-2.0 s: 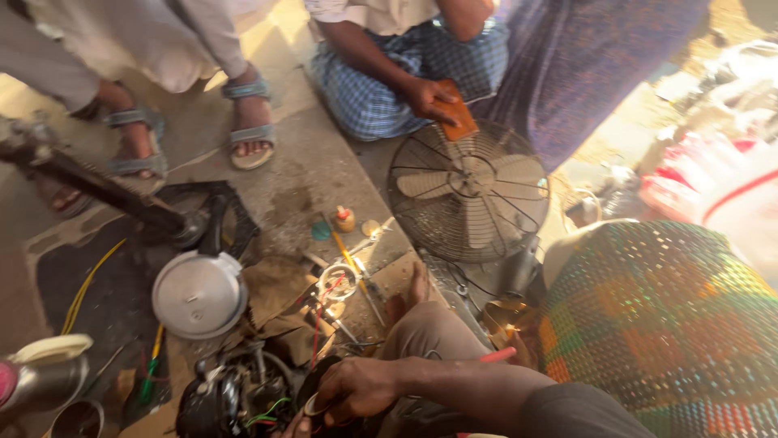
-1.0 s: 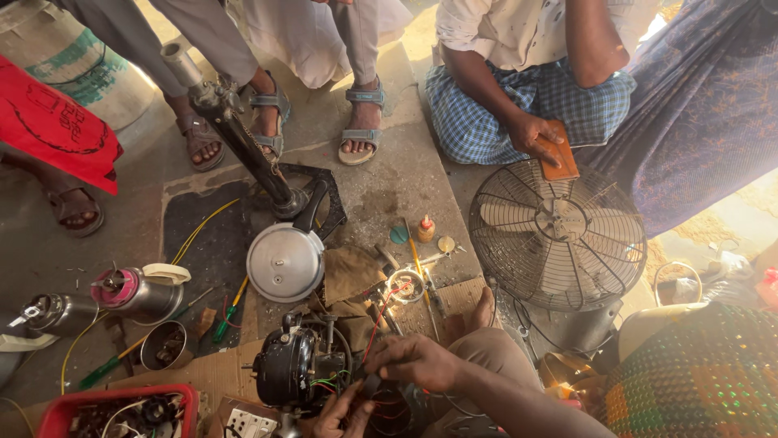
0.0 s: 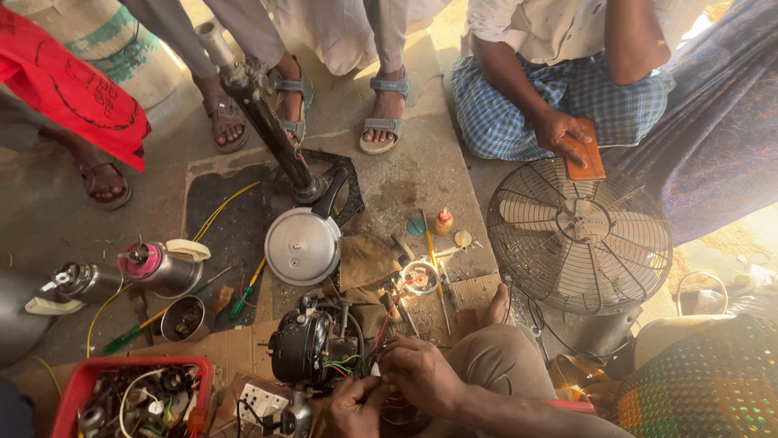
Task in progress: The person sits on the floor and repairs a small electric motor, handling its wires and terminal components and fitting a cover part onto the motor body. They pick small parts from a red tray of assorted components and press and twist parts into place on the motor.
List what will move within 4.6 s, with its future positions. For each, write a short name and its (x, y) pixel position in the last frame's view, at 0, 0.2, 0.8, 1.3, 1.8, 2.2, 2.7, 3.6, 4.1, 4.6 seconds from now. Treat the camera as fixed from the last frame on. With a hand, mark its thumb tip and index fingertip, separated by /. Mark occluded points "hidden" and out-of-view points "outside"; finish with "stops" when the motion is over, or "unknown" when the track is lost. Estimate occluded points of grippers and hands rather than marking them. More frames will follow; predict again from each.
black electrical tape roll: (379, 365) (379, 361) (379, 365) (380, 364) (379, 363) (381, 362) (391, 364) (410, 351) (410, 356) (399, 347)
left hand: (388, 391)/(379, 380) (392, 388)/(382, 380) (393, 389)/(384, 383) (396, 388)/(388, 382) (399, 384)/(390, 381) (394, 383)/(389, 380) (402, 394)/(399, 386) (397, 364)/(392, 357) (390, 364)/(391, 365) (390, 381)/(403, 383)
right hand: (386, 377)/(385, 367) (392, 376)/(390, 363) (394, 377)/(389, 362) (396, 373)/(386, 361) (398, 373)/(389, 361) (395, 373)/(391, 359) (417, 372)/(384, 345) (410, 374)/(398, 336) (426, 372)/(416, 342) (407, 353)/(397, 346)

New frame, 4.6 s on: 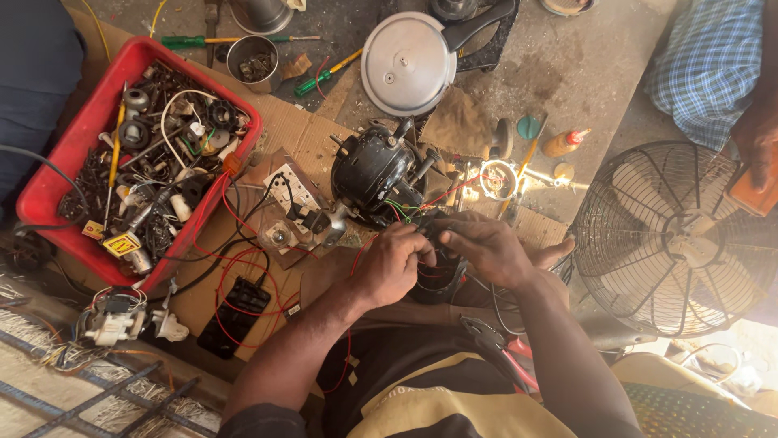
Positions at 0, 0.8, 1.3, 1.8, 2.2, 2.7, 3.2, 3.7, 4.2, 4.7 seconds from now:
black electrical tape roll: (440, 230) (441, 227) (451, 224) (447, 233) (457, 219) (456, 222) (455, 224) (442, 230) (432, 230) (422, 220)
left hand: (414, 251)/(424, 261) (417, 250)/(424, 254) (449, 247)/(432, 220) (425, 234)/(431, 223) (429, 236)/(432, 224) (429, 232)/(418, 189) (431, 230)/(434, 208) (421, 227)/(426, 220) (414, 224)/(422, 212) (417, 242)/(424, 217)
right hand: (445, 240)/(437, 227) (440, 234)/(429, 228) (451, 221)/(443, 219) (453, 218)/(446, 215) (456, 230)/(462, 204) (445, 240)/(452, 208) (449, 240)/(453, 206) (431, 237)/(429, 212) (430, 215)/(421, 209) (433, 217)/(426, 209)

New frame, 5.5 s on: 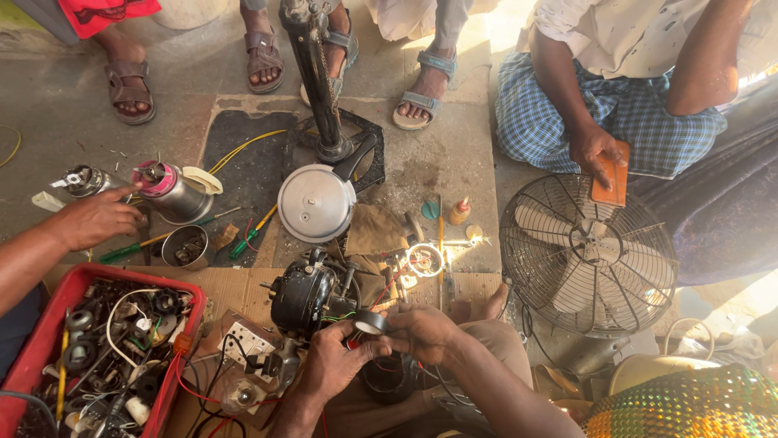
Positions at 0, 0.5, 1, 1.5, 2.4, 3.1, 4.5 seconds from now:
black electrical tape roll: (370, 324) (371, 317) (373, 319) (372, 304) hidden (391, 324) (401, 297)
left hand: (388, 349)/(380, 325) (378, 344)/(375, 336) (375, 340)/(374, 329) (366, 324)/(370, 333) (367, 330)/(371, 313) (366, 328)/(370, 315) (375, 328)/(376, 314)
right hand: (388, 317)/(380, 317) (386, 319)/(376, 320) (393, 315)/(387, 317) (385, 321)/(380, 320) (376, 320)/(373, 315) (395, 350)/(384, 279) (408, 310)/(398, 258)

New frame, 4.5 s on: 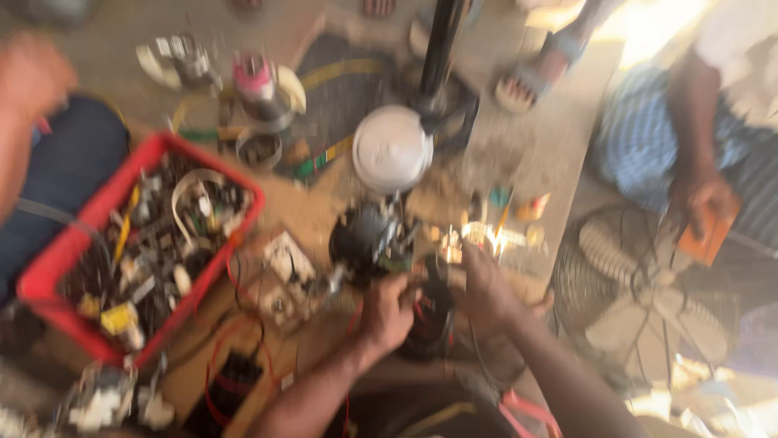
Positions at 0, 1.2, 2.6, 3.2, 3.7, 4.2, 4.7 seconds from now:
black electrical tape roll: (447, 271) hidden hidden hidden (462, 262) stops
black electric fan motor: (368, 238) (368, 238) (368, 238) (368, 238) (368, 238) (380, 219) (382, 217)
black cup-shaped motor cover: (425, 322) (425, 322) (425, 322) (429, 302) (426, 314) stops
white and blue capacitor with wires: hidden hidden (399, 312) (379, 319) (407, 272) (415, 237) (438, 247)
left hand: (417, 291)/(422, 278) (429, 272)/(427, 274) (418, 290)/(413, 282) (394, 335)/(381, 307) (395, 291)/(382, 264) (398, 231)/(387, 197) (395, 235)/(385, 195)
right hand: (451, 286)/(462, 234) (458, 315)/(453, 311) (464, 276)/(465, 264) (457, 287)/(454, 267) (408, 297)/(412, 262) (423, 256)/(425, 234) (440, 257)/(456, 225)

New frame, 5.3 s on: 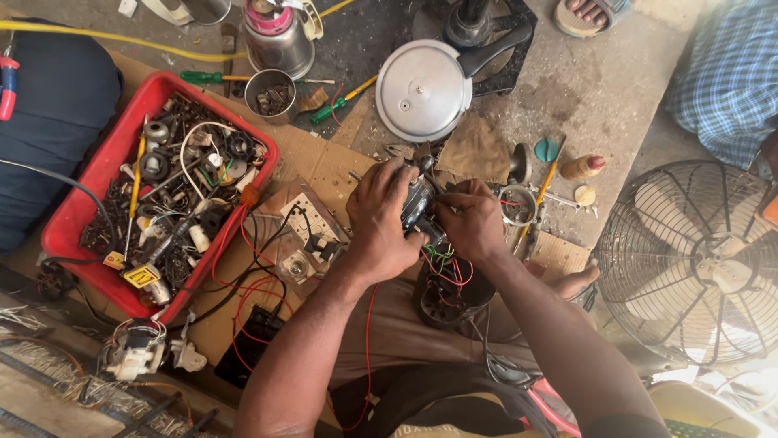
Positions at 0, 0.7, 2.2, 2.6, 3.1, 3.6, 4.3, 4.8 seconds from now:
dark-handled screwdriver: hidden hidden (534, 226) (509, 252) (470, 237) (470, 235) (468, 241) (463, 243)
left hand: (425, 238)/(413, 168) (420, 237)/(411, 172) (428, 176)/(417, 162) (432, 180)/(421, 169) (435, 174)/(420, 166) (435, 173)/(422, 164) (433, 170)/(421, 164) (425, 176)/(412, 169)
right hand: (439, 208)/(437, 197) (438, 209)/(433, 205) (485, 269)/(498, 265) (519, 250)/(509, 239) (472, 238)/(467, 227) (477, 235)/(469, 226) (476, 227)/(463, 245) (470, 229)/(452, 245)

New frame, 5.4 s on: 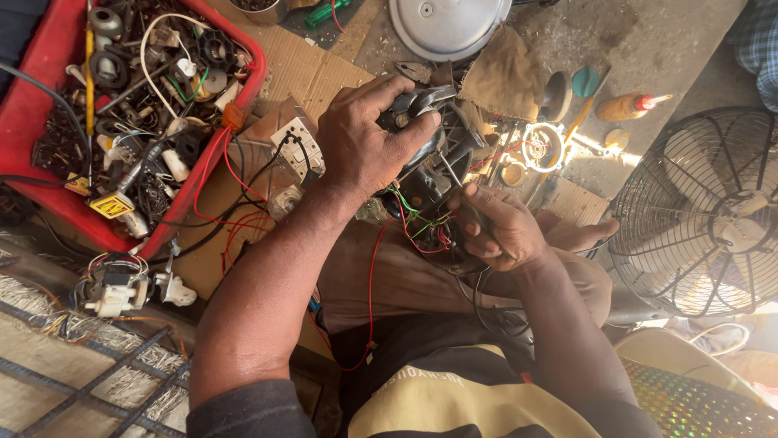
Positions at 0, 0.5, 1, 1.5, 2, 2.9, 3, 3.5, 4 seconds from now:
black electric fan motor: (411, 131) (416, 130) (424, 131) (426, 131) (428, 128) (435, 129) (438, 123) (441, 136) (429, 159)
black cup-shaped motor cover: (456, 240) (456, 240) (456, 240) (456, 240) (456, 240) (456, 240) (456, 240) (475, 226) (516, 223)
white and blue capacitor with wires: (479, 200) (479, 200) (479, 200) (479, 200) (479, 200) (479, 200) (479, 200) (479, 200) (521, 216)
dark-handled screwdriver: (466, 195) (479, 184) (482, 176) (477, 152) (502, 154) hidden hidden hidden hidden
left hand: (432, 117)/(415, 98) (441, 110)/(417, 79) (450, 108)/(428, 86) (452, 108)/(426, 78) (454, 108)/(429, 75) (461, 108)/(439, 80) (463, 108)/(441, 77) (473, 121)/(446, 88) (405, 210)/(384, 188)
right hand: (474, 185)/(456, 204) (462, 187)/(474, 170) (481, 182)/(485, 180) (462, 147)/(464, 145) (505, 157)/(499, 148) (528, 190)/(537, 180) (544, 171)/(549, 167) (503, 224)/(496, 199) (542, 230)/(540, 180)

